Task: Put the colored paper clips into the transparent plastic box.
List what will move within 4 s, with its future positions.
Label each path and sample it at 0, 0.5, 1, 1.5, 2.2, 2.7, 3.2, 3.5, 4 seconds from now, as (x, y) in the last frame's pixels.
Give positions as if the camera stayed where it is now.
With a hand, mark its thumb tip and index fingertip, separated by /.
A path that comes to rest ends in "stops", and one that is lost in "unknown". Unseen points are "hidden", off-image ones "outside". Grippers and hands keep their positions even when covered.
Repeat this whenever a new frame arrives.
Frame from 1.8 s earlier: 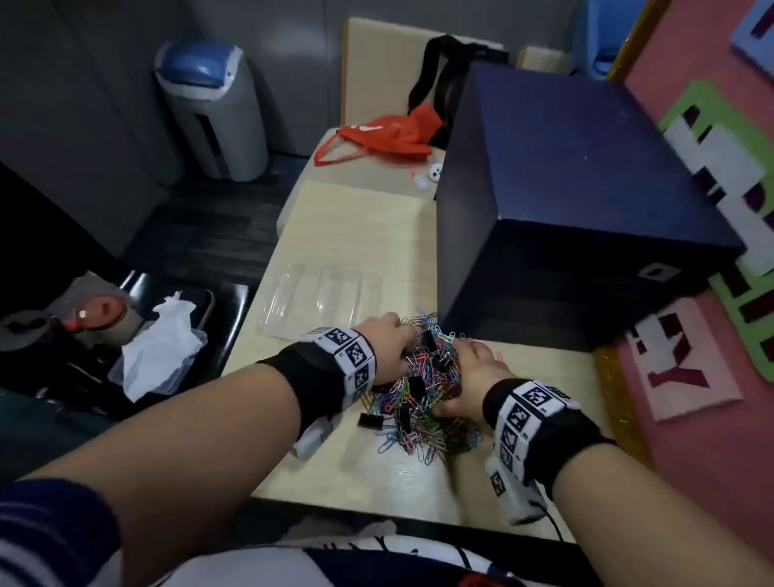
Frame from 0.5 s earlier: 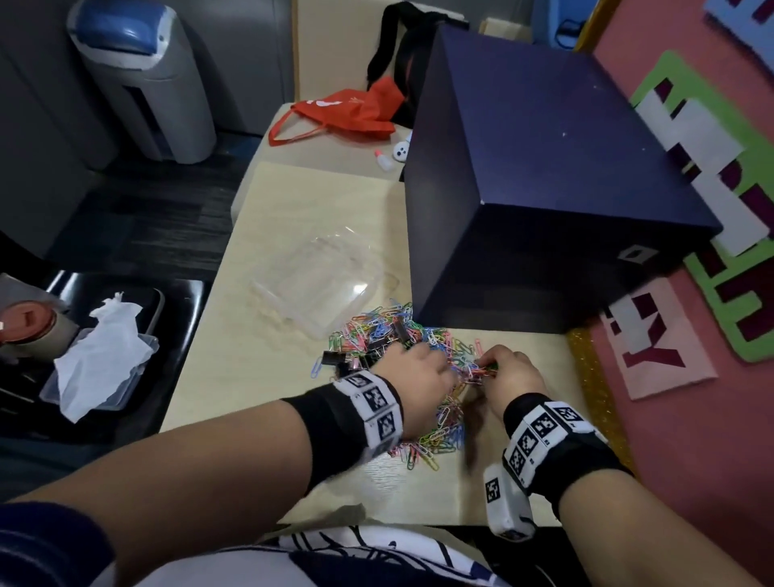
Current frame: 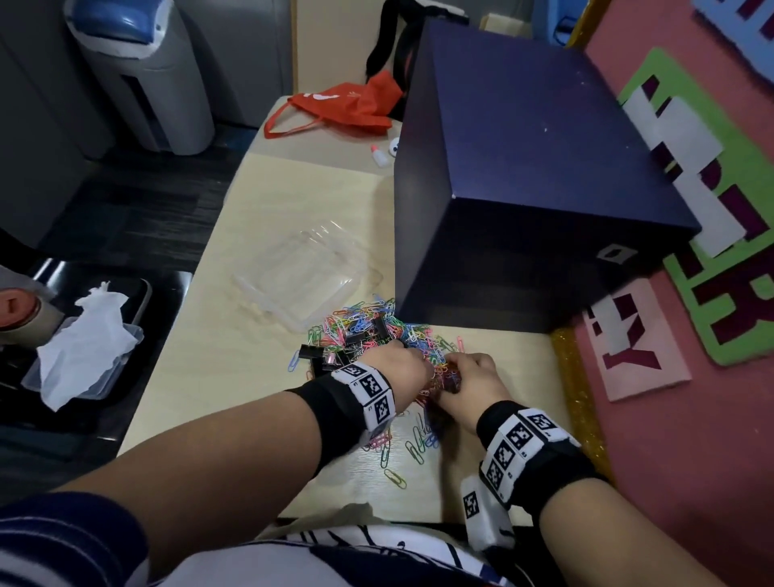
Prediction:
pile of colored paper clips: (381, 363) (359, 378) (359, 378) (359, 378) (359, 378) (381, 395) (388, 392) (408, 365) (380, 361)
bunch of colored paper clips: hidden hidden (321, 280) (306, 280) (320, 283) stops
bunch of colored paper clips: (445, 375) (441, 356) (392, 338) (332, 268) hidden hidden hidden hidden hidden
left hand: (407, 385)/(417, 372) (413, 343)/(414, 331) (318, 272)/(315, 267) (290, 276)/(304, 262) (326, 307)/(308, 309) (386, 354)/(411, 332) (380, 349)/(385, 335) (396, 450)/(430, 358) (397, 367)/(413, 357)
right hand: (437, 389)/(446, 354) (452, 371)/(440, 362) (403, 322)/(401, 317) (327, 257)/(332, 255) (385, 340)/(393, 347) (419, 391)/(420, 348) (413, 393)/(424, 357) (449, 421)/(479, 364) (420, 401)/(433, 366)

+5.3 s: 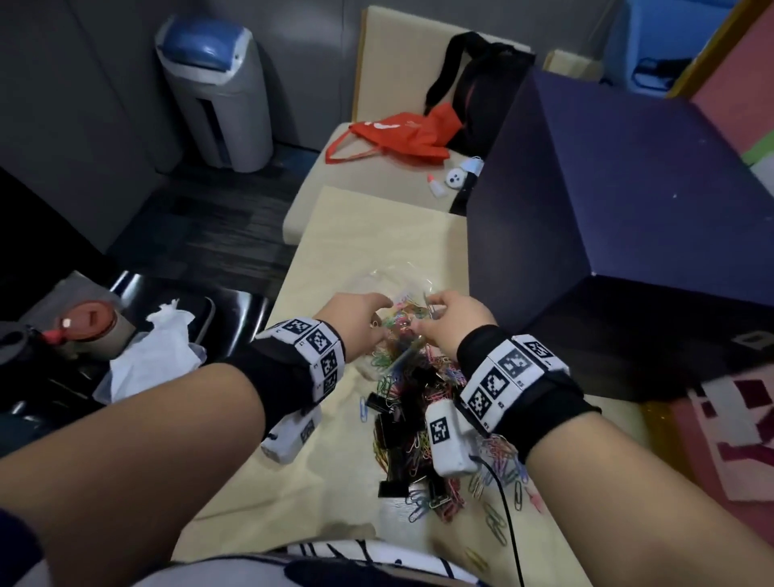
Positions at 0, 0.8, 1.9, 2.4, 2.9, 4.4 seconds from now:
pile of colored paper clips: (429, 442) (445, 441) (475, 453) (486, 449) (448, 445) (489, 449)
small black binder clip: hidden hidden hidden (552, 404) (608, 437) (608, 437)
left hand: (388, 328)/(391, 300) (429, 365)/(446, 364) (457, 413)/(465, 387) (445, 390)/(463, 382) (440, 371)/(455, 362) (469, 389)/(470, 366)
right hand: (412, 321)/(425, 300) (488, 425)/(484, 397) (510, 467)/(509, 450) (559, 402)/(562, 395) (488, 440)/(463, 412) (572, 455)/(563, 429)

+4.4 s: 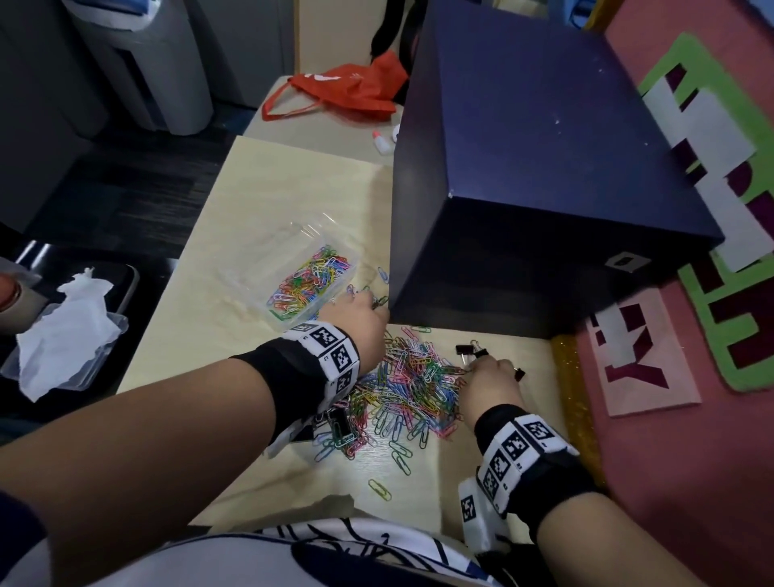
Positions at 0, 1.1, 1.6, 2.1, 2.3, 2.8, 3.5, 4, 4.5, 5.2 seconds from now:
transparent plastic box: (291, 270) (291, 270) (291, 270) (291, 270) (291, 270) (291, 270) (291, 270) (269, 270) (273, 269) (287, 270)
pile of colored paper clips: (399, 390) (363, 395) (325, 387) (325, 387) (325, 387) (325, 387) (325, 387) (323, 381) (321, 382) (385, 399)
bunch of colored paper clips: hidden hidden (396, 340) (324, 264) (309, 269) hidden hidden hidden hidden hidden
bunch of colored paper clips: hidden (395, 374) (419, 361) (388, 350) (382, 335) (317, 259) (304, 270) hidden hidden hidden
left hand: (379, 334)/(384, 313) (372, 375)/(386, 344) (390, 346)/(389, 328) (322, 271)/(321, 254) (294, 270)/(308, 257) (273, 290)/(277, 269) (269, 288)/(276, 269) (245, 291)/(256, 269) (246, 291)/(256, 269) (256, 291)/(269, 274)
right hand: (478, 389)/(476, 368) (386, 401)/(401, 351) (429, 369)/(423, 351) (404, 359)/(404, 334) (385, 343)/(388, 325) (300, 262)/(327, 249) (330, 260)/(333, 247) (360, 319)/(340, 288) (363, 334)/(327, 303) (363, 365)/(355, 330)

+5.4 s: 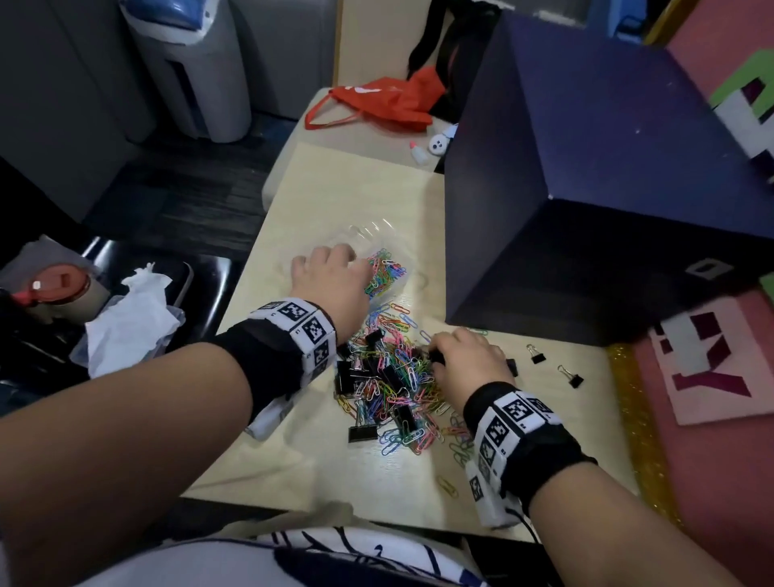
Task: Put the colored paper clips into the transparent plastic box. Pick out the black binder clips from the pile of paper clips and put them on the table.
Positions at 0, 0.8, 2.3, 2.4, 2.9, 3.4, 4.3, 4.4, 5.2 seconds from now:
black binder clip: (437, 356) hidden (552, 372) (552, 372) (552, 372) (552, 372) (552, 372) (552, 372) hidden
large black binder clip: hidden hidden hidden hidden (415, 407) (410, 409) (427, 397) (439, 389) (527, 361)
left hand: (360, 291)/(366, 271) (425, 344)/(435, 332) (425, 356)/(431, 343) (407, 355)/(410, 339) (379, 378)/(394, 350) (385, 383)/(405, 362) (429, 321)/(410, 316) (434, 316)/(414, 313) (451, 331)/(459, 329)
right hand: (436, 355)/(430, 340) (542, 365)/(530, 343) (506, 361)/(489, 338) (504, 365)/(479, 331) (407, 419)/(408, 386) (404, 421)/(407, 388) (416, 404)/(424, 388) (431, 394)/(426, 375) (525, 365)/(541, 339)

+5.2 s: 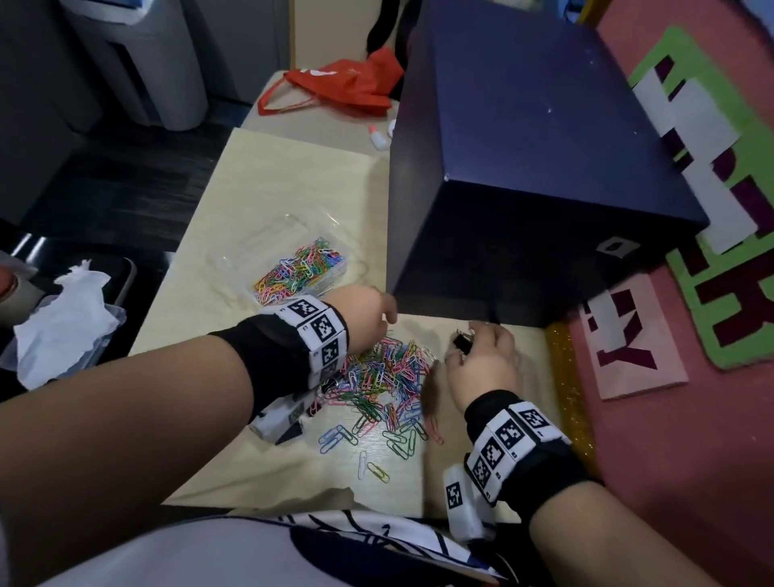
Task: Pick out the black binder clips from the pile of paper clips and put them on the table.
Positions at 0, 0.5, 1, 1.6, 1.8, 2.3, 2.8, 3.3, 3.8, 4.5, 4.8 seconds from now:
pile of colored paper clips: (381, 387) (381, 387) (381, 387) (381, 387) (381, 387) (381, 387) (381, 387) (362, 383) (369, 391) (377, 400) (380, 398)
small black binder clip: hidden hidden hidden hidden (361, 322) (447, 322) stops
black binder clip: hidden (363, 345) (366, 340) (368, 329) (397, 333) (469, 342) stops
small black binder clip: hidden hidden hidden hidden hidden (434, 358) (434, 358) (433, 362) (440, 372) hidden hidden
left hand: (382, 318)/(393, 316) (328, 343)/(340, 330) (340, 351)/(338, 328) (338, 323)/(346, 311) (352, 318)/(365, 311) (418, 335)/(437, 314) (345, 331)/(341, 317) (364, 363)/(362, 333) (378, 409)/(401, 370) (412, 392)/(429, 352) (398, 382)/(413, 361)
right hand: (457, 349)/(475, 322) (366, 346)/(357, 336) (356, 334)/(364, 329) (361, 333)/(363, 327) (392, 326)/(389, 327) (474, 346)/(481, 327) (408, 417)/(426, 424) (433, 362)/(440, 352) (431, 370)/(441, 361) (454, 380)/(445, 378) (430, 367)/(424, 362)

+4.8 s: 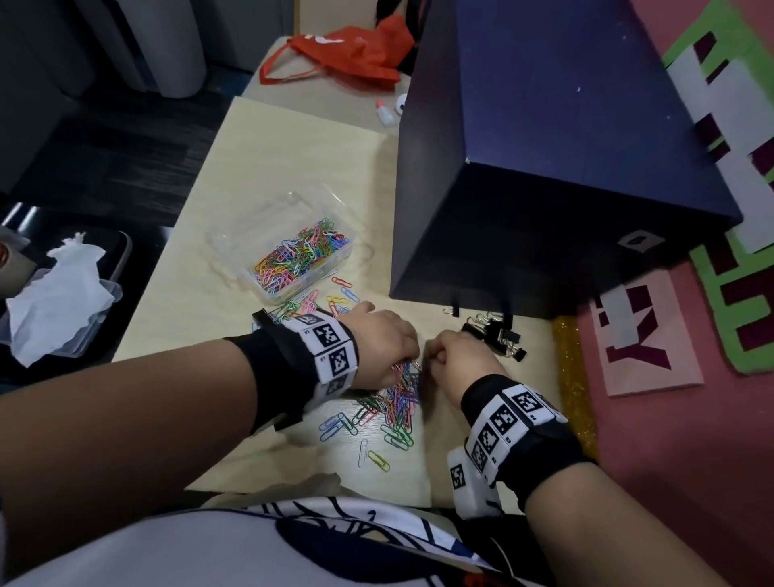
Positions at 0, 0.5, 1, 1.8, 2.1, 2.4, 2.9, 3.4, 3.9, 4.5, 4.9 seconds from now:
pile of colored paper clips: (387, 393) (301, 370) (301, 370) (301, 370) (301, 370) (301, 370) (301, 370) (301, 370) (343, 378) (306, 371) (286, 368)
black binder clip: hidden hidden (333, 366) (336, 362) (368, 346) (389, 348) (431, 354) (446, 334) (469, 332) hidden hidden
left hand: (402, 372)/(418, 351) (321, 342)/(332, 333) (282, 348)/(307, 320) (293, 307)/(310, 296) (314, 304)/(332, 297) (346, 306)/(352, 303) (412, 316)/(410, 308) (384, 317)/(396, 311) (351, 322)/(371, 304) (309, 332)/(326, 317) (273, 322)/(294, 305)
right hand: (435, 357)/(428, 352) (369, 360)/(364, 347) (329, 372)/(336, 350) (329, 374)/(333, 345) (366, 350)/(359, 334) (384, 342)/(393, 336) (438, 328)/(444, 328) (460, 336)/(458, 326) (417, 339)/(397, 318) (365, 313)/(347, 288) (357, 329)/(326, 298)

